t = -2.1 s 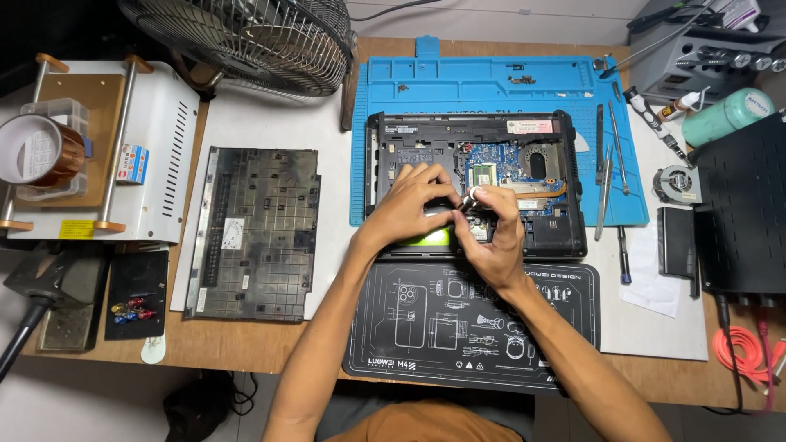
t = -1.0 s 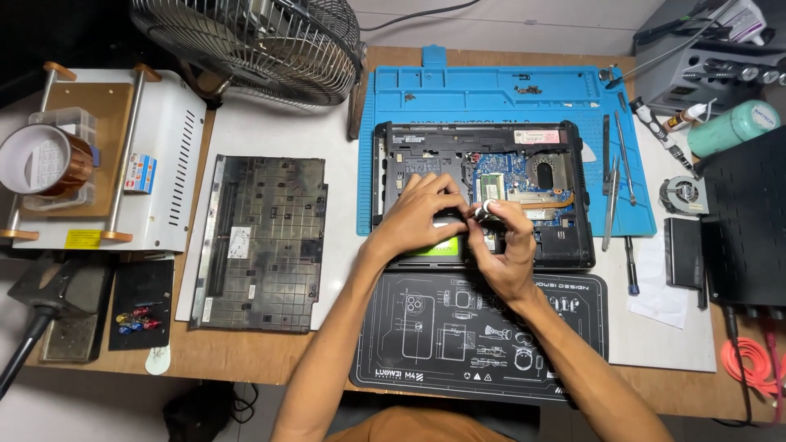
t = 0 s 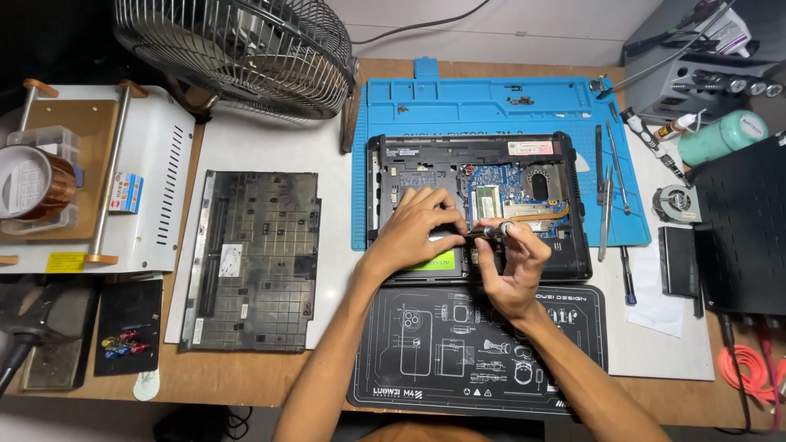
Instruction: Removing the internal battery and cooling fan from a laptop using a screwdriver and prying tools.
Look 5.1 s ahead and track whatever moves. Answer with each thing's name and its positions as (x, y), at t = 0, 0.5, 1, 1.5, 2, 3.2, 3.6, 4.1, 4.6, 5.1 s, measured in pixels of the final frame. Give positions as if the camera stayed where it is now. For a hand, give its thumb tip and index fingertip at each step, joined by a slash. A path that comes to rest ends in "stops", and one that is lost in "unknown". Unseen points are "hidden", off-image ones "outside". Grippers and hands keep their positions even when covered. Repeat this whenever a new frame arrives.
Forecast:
left hand: (463, 243)/(458, 235) (449, 180)/(450, 177) (401, 107)/(408, 108) (406, 116)/(408, 107) (419, 136)/(418, 124) (406, 136)/(413, 133) (406, 136)/(413, 133) (406, 137)/(413, 133) (405, 137)/(416, 134) outside/(648, 422)
right hand: (479, 241)/(511, 227) (484, 239)/(520, 229) (485, 248)/(516, 239) (489, 246)/(523, 233) (482, 260)/(511, 241) (477, 261)/(497, 255) (471, 263)/(491, 256) (477, 259)/(491, 250) stops

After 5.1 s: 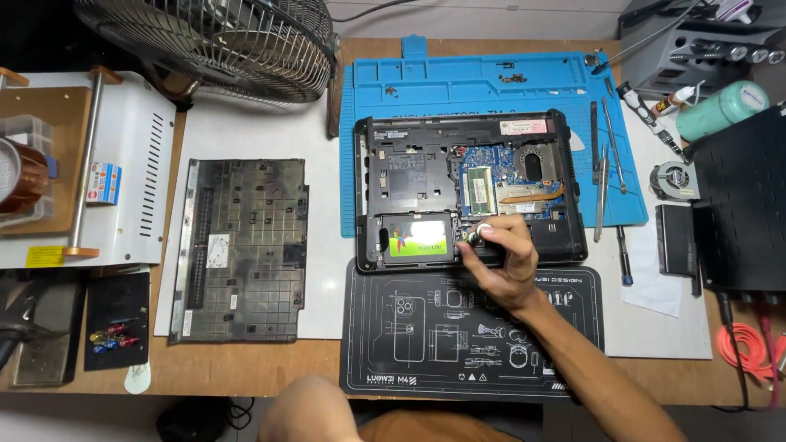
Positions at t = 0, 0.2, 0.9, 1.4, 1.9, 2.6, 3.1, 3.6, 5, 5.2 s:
left hand: (559, 437)/(630, 401) (428, 365)/(499, 360) (435, 251)/(453, 239) (447, 254)/(454, 241) (464, 265)/(463, 231) (458, 259)/(455, 247) (458, 256)/(455, 248) (456, 258)/(454, 246) (456, 253)/(457, 247) (458, 250)/(458, 247)
right hand: (465, 243)/(486, 231) (463, 245)/(485, 230) (467, 243)/(484, 233) (463, 246)/(482, 236) (462, 245)/(481, 234) (462, 242)/(478, 230) (462, 248)/(480, 242) (459, 247)/(479, 235) (469, 250)/(499, 245) (472, 249)/(503, 245)

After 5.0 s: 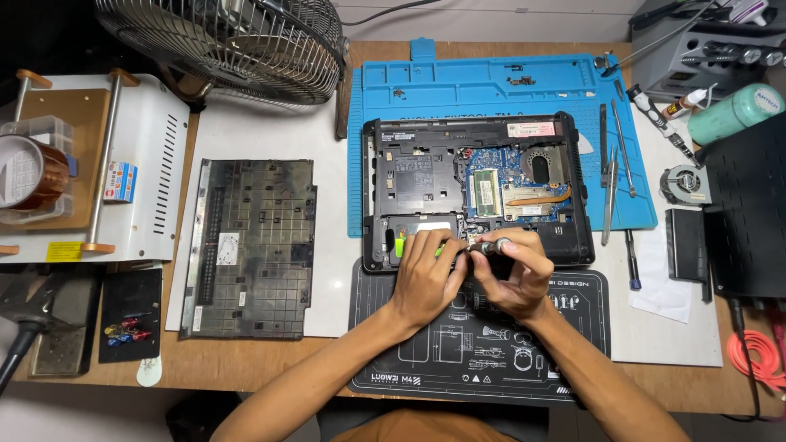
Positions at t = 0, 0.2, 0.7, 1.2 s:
left hand: (463, 254)/(464, 248) (465, 251)/(464, 249) (468, 252)/(466, 248) (457, 231)/(449, 228)
right hand: (475, 251)/(506, 248) (479, 251)/(510, 248) (490, 247)/(528, 248) (492, 245)/(528, 245)

